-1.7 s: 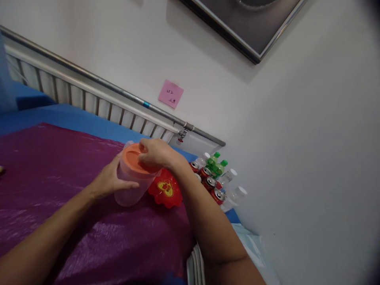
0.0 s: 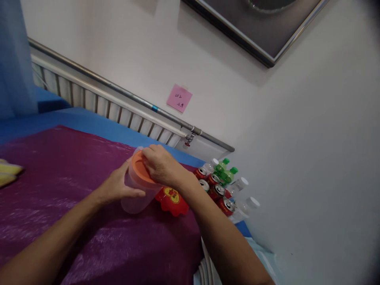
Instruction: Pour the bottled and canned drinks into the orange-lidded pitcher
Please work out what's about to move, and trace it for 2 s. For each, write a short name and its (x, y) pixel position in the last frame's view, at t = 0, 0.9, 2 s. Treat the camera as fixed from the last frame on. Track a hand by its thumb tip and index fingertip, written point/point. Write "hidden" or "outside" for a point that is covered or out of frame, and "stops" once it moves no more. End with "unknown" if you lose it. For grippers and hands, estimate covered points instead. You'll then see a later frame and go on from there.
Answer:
right hand: (149, 160)/(142, 162) (157, 169)/(159, 174) (148, 163)/(144, 164)

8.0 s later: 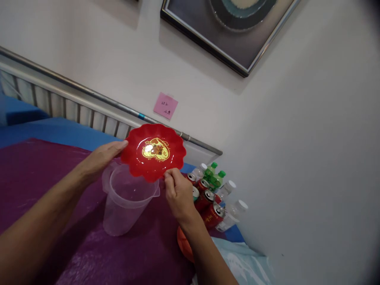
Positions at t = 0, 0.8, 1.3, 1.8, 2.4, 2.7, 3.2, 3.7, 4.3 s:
clear plastic pitcher: (126, 200) (126, 200) (126, 200) (126, 200) (126, 198) (130, 187) (134, 185) stops
red scalloped plastic dish: (154, 151) (148, 142) (148, 145) (147, 145) (144, 142) (143, 137) (146, 141) (146, 141) (152, 144)
left hand: (130, 141)/(135, 146) (125, 142)/(119, 132) (125, 144)/(119, 134) (124, 146)/(117, 135) (121, 145)/(116, 136) (122, 145)/(116, 133) (122, 145)/(119, 136) (124, 146)/(122, 140) (132, 143)/(125, 136)
right hand: (168, 174)/(164, 181) (169, 177)/(176, 172) (168, 173)/(168, 171) unknown

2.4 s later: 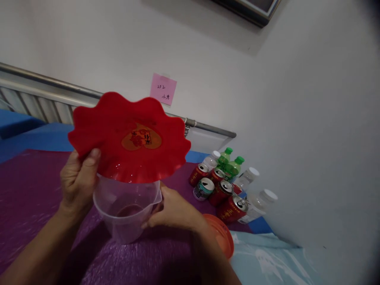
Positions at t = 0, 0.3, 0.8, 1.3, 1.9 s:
clear plastic pitcher: (126, 207) (130, 194) (133, 191) stops
red scalloped plastic dish: (134, 139) (129, 133) (136, 136) (138, 137) (144, 139)
left hand: (100, 148)/(94, 137) (99, 148)/(87, 134) (104, 148)/(98, 137) (108, 148)/(108, 140) (116, 144)/(112, 135)
right hand: (144, 225)/(144, 191) (148, 209)/(147, 177) (151, 197)/(151, 174) (173, 172)/(178, 157) (177, 158)/(176, 152)

